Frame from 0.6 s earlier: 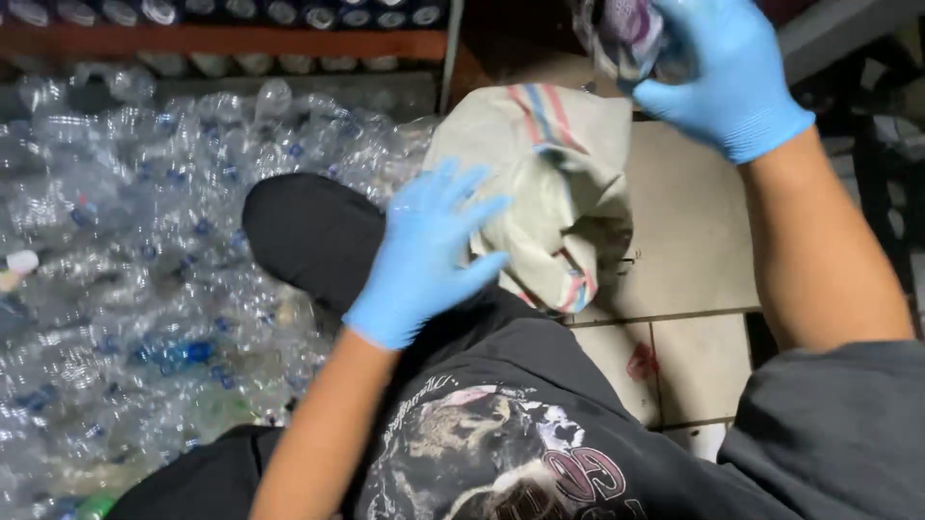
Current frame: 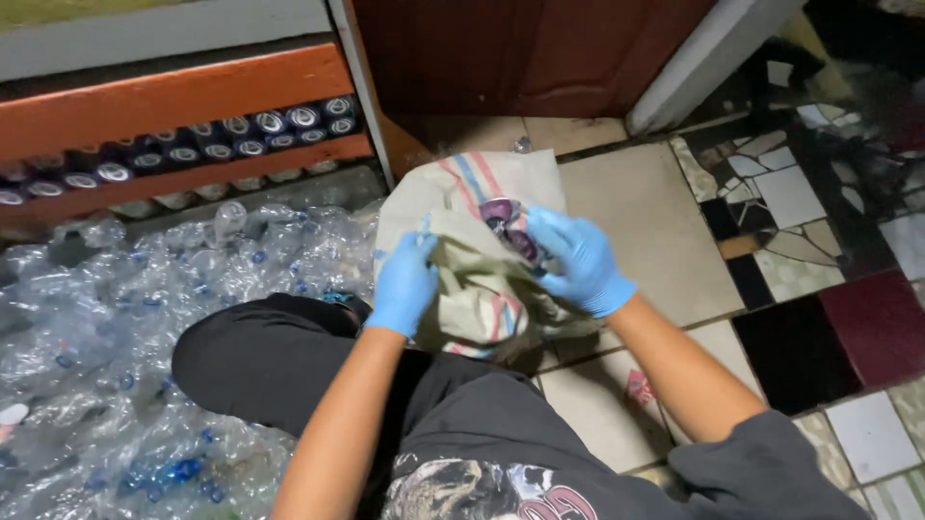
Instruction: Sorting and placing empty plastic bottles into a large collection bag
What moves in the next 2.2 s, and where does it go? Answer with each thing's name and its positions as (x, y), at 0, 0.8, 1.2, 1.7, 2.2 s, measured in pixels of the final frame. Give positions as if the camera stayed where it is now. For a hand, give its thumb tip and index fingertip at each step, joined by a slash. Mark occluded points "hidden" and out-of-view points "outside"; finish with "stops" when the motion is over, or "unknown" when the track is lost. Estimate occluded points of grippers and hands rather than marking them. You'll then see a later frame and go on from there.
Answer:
cream woven sack with red and blue stripes: (474, 253) (481, 224) (491, 232) (424, 289) (424, 289)
crushed clear plastic bottle: hidden hidden hidden (363, 186) (67, 460)
left hand: (433, 266)/(436, 243) (370, 245)/(401, 201) (436, 280)/(420, 256) (266, 321)/(251, 286) (152, 441)/(116, 447)
right hand: (521, 271)/(525, 220) (553, 144)/(560, 136) (530, 154)/(526, 140) (355, 207)/(302, 186) (2, 489)/outside

